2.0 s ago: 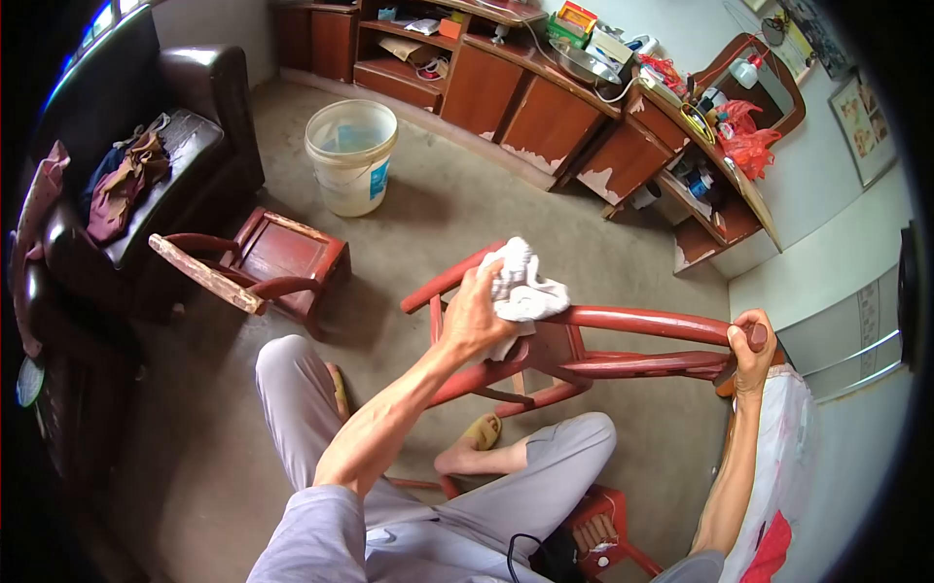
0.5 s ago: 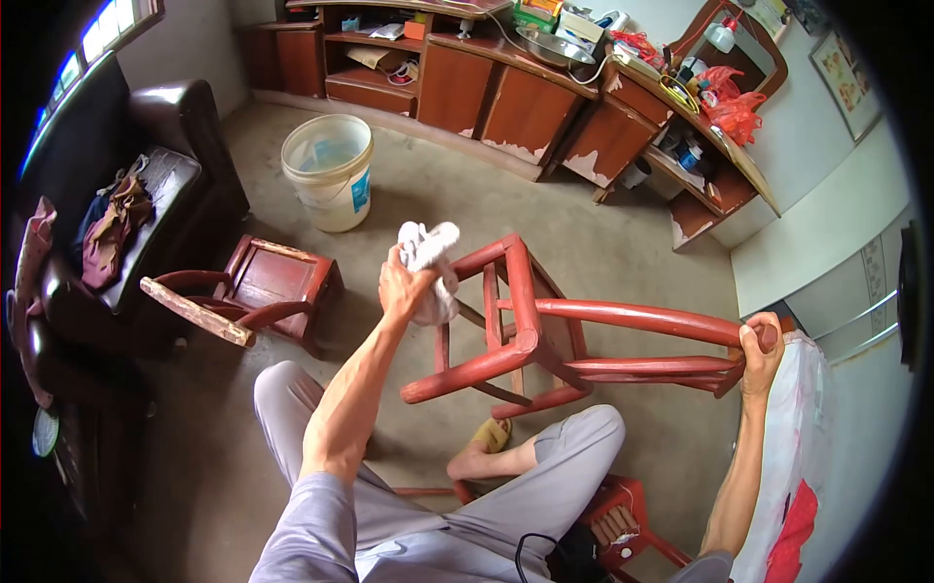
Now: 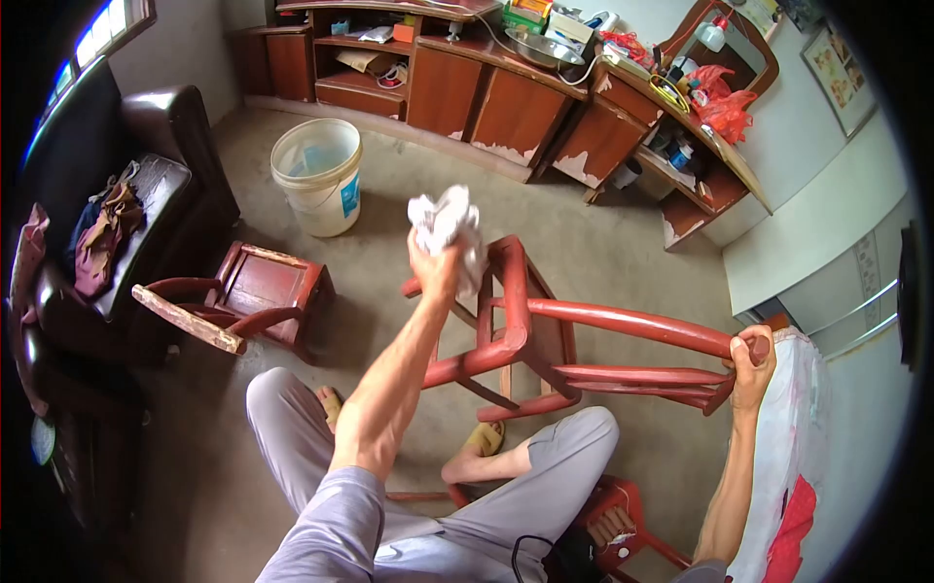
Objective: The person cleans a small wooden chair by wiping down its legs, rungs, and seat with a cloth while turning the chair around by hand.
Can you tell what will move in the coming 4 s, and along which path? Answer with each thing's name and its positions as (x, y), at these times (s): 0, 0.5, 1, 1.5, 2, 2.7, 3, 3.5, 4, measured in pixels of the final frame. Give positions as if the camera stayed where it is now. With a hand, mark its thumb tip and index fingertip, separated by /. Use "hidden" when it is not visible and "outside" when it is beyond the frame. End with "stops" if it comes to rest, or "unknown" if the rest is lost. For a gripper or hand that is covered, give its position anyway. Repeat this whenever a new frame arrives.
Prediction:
red wooden chair: (547, 332) (539, 321) (558, 321) (556, 315) (566, 330) (551, 294) (529, 276) (543, 290) (549, 282)
white cloth: (450, 233) (645, 288) (450, 286) (450, 283) (516, 276) (511, 324) (591, 311) (489, 347) (596, 278)
left hand: (459, 237)/(428, 217) (610, 315)/(633, 267) (460, 302)/(420, 265) (455, 304)/(416, 267) (511, 302)/(496, 260) (516, 348)/(494, 306) (588, 337)/(581, 284) (485, 363)/(466, 336) (594, 307)/(572, 246)
right hand: (737, 342)/(741, 342) (735, 302)/(740, 309) (718, 272)/(729, 279) (696, 264)/(709, 245) (693, 285)/(712, 256) (657, 262)/(689, 212) (651, 232)/(651, 198) (664, 231)/(660, 205) (661, 234)/(653, 206)

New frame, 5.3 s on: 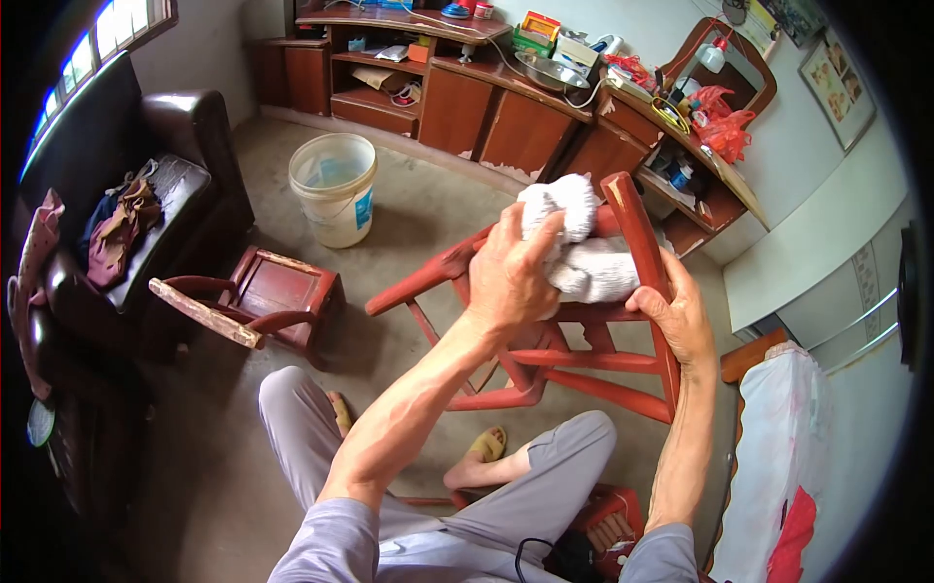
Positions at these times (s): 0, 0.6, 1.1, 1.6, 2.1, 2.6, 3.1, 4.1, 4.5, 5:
red wooden chair: (547, 318) (544, 333) (538, 342) (536, 342) (538, 341) (548, 322) (525, 282) (505, 277) (527, 283) (540, 279)
white cloth: (581, 240) (513, 268) (507, 282) (510, 275) (505, 277) (406, 321) (459, 341) (579, 302) (555, 312) (566, 320)
left hand: (549, 269)/(563, 216) (489, 281)/(492, 240) (487, 290)/(488, 251) (487, 289)/(493, 251) (488, 288)/(488, 255) (405, 333)/(374, 312) (465, 358)/(439, 327) (570, 327)/(561, 281) (541, 335)/(536, 298) (554, 345)/(541, 306)
right hand: (636, 290)/(638, 248) (637, 325)/(640, 277) (667, 342)/(671, 309) (648, 327)/(651, 288) (670, 330)/(675, 305) (684, 303)/(690, 298) (583, 215)/(602, 173) (617, 254)/(618, 202) (644, 292)/(644, 232) (653, 292)/(654, 236)

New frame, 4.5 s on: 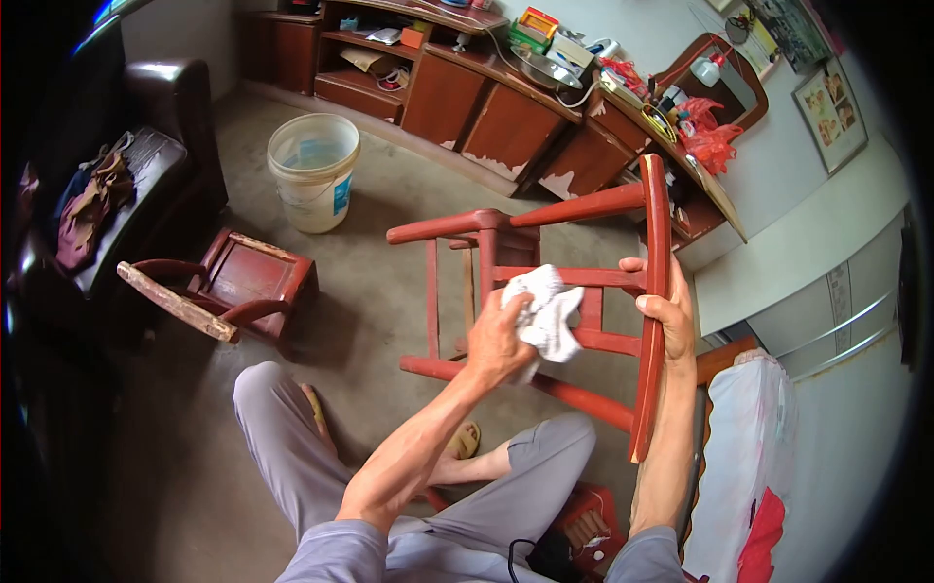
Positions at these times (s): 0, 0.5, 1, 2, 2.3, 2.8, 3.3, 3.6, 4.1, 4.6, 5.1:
red wooden chair: (525, 284) (538, 280) (539, 297) (549, 299) (543, 291) (556, 299) (558, 298) (558, 299) (558, 303) stops
white cloth: (546, 313) (558, 322) (575, 295) (524, 372) (576, 373) (556, 376) (597, 385) (612, 374) (531, 345) (614, 337) (496, 370)
left hand: (531, 336)/(528, 298) (545, 346)/(534, 307) (564, 316)/(549, 281) (516, 397)/(508, 365) (559, 398)/(556, 357) (539, 395)/(543, 364) (580, 410)/(583, 369) (587, 392)/(596, 354) (521, 362)/(512, 327) (604, 357)/(600, 313) (485, 388)/(478, 357)
right hand: (645, 300)/(645, 240) (653, 300)/(653, 245) (656, 308)/(658, 254) (661, 280)/(663, 246) (656, 270)/(656, 235) (661, 279)/(666, 245) (663, 279)/(666, 249) (664, 288)/(671, 256) (666, 291)/(668, 261) (664, 305)/(671, 267) (661, 303)/(666, 264)

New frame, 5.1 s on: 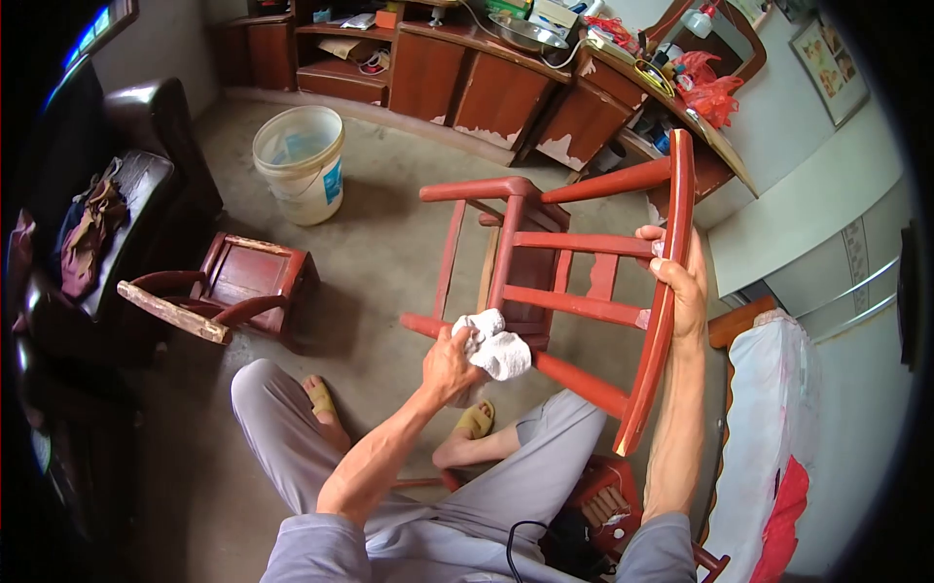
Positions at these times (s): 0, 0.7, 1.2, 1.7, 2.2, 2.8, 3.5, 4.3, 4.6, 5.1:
red wooden chair: (543, 277) (559, 296) (563, 285) (536, 272) (471, 252) (399, 265) (403, 331) (367, 365) (362, 367) (385, 357)
white cloth: (495, 345) (572, 239) (499, 347) (559, 340) (435, 303) (249, 228) (348, 180) (535, 406) (485, 379) (478, 349)
left hand: (485, 366)/(475, 333) (560, 257)/(545, 217) (491, 367)/(477, 336) (541, 363)/(543, 314) (424, 327)/(405, 286) (267, 255)/(218, 226) (379, 232)/(315, 126) (335, 391)/(305, 318) (372, 440)/(369, 425) (389, 470)/(380, 453)
right hand: (660, 263)/(663, 219) (664, 298)/(667, 240) (673, 290)/(679, 243) (636, 241)/(643, 186) (543, 183)/(552, 167) (432, 173)/(424, 119) (385, 231)/(359, 162) (566, 354)/(526, 341) (503, 362)/(491, 338) (480, 351)/(486, 324)

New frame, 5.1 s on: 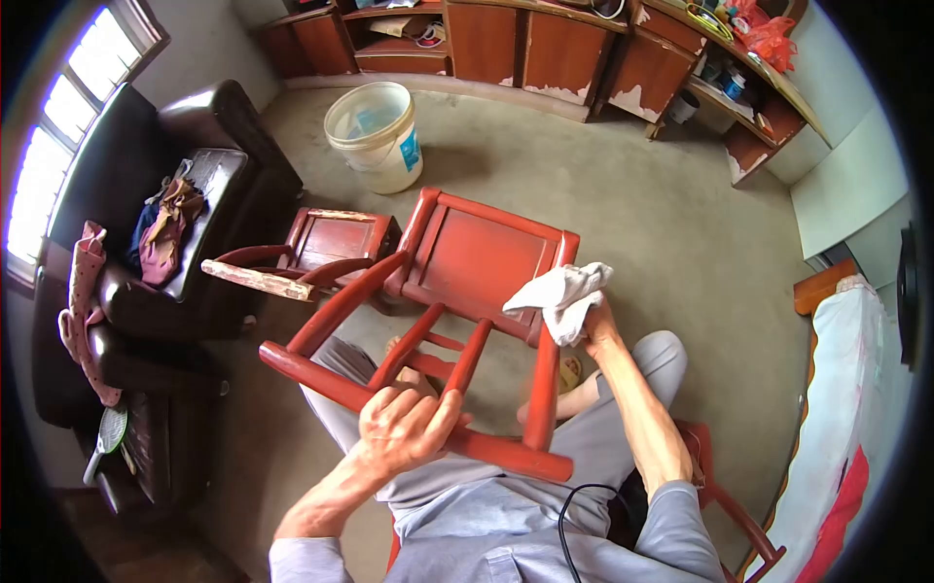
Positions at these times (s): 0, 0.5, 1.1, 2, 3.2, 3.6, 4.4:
red wooden chair: (464, 299) (464, 299) (467, 327) (474, 288) (455, 335) (451, 346) (451, 346)
white cloth: (562, 299) (559, 292) (550, 296) (527, 253) (476, 316) (473, 292) (462, 301)
worn dark red chair with peeling backrest: (318, 254) (318, 254) (306, 282) (268, 343) stops
left hand: (463, 412)/(455, 393) (516, 470)/(521, 434) (285, 351)/(279, 347) (241, 408)/(238, 400) (442, 490)/(440, 454) (491, 332)/(456, 272) (405, 279)/(449, 272)
right hand: (564, 301)/(570, 274) (562, 308)/(570, 267) (552, 302)/(566, 272) (538, 261)/(547, 231) (485, 313)/(476, 308) (476, 303)/(483, 267) (487, 286)/(508, 256)

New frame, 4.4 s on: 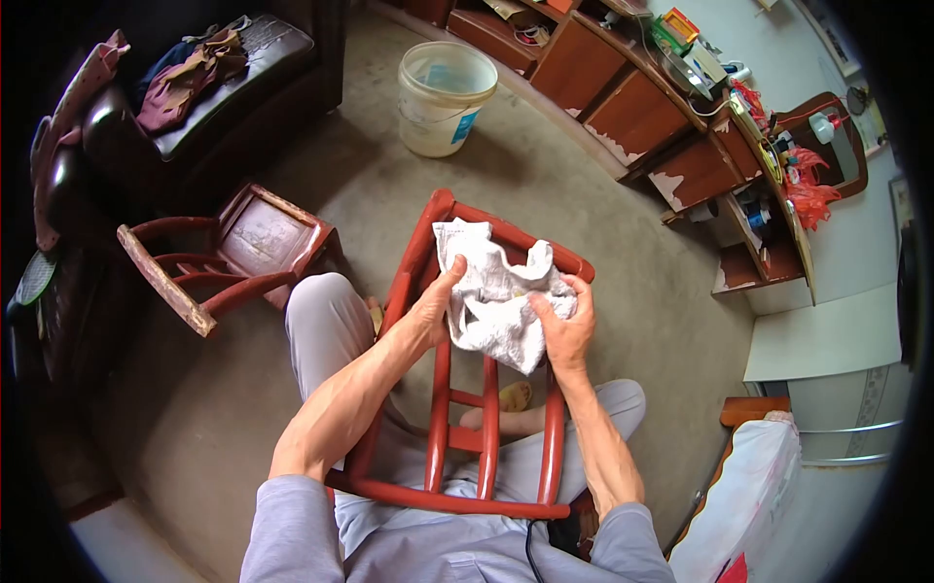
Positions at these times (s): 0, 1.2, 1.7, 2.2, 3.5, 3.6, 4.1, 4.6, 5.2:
red wooden chair: (474, 350) (474, 350) (474, 350) (474, 350) (491, 326) (499, 317) (497, 294) (502, 302) (494, 306)
white cloth: (499, 299) (513, 344) (493, 357) (533, 324) (576, 273) (548, 293) (482, 231) (562, 264) (549, 292)
left hand: (459, 252)/(489, 264) (493, 334)/(520, 312) (494, 311)/(517, 312) (528, 288)/(518, 284) (410, 484)/(400, 467) (406, 462)/(400, 450) (412, 441)/(414, 430) (416, 431)/(419, 422) (404, 454)/(405, 443)
right hand: (532, 295)/(561, 277) (529, 278)/(536, 257) (510, 361)/(515, 286) (526, 313)/(571, 275) (559, 305)/(587, 271) (550, 322)/(560, 285) (483, 263)/(490, 218) (568, 292)/(570, 260) (545, 322)/(553, 289)

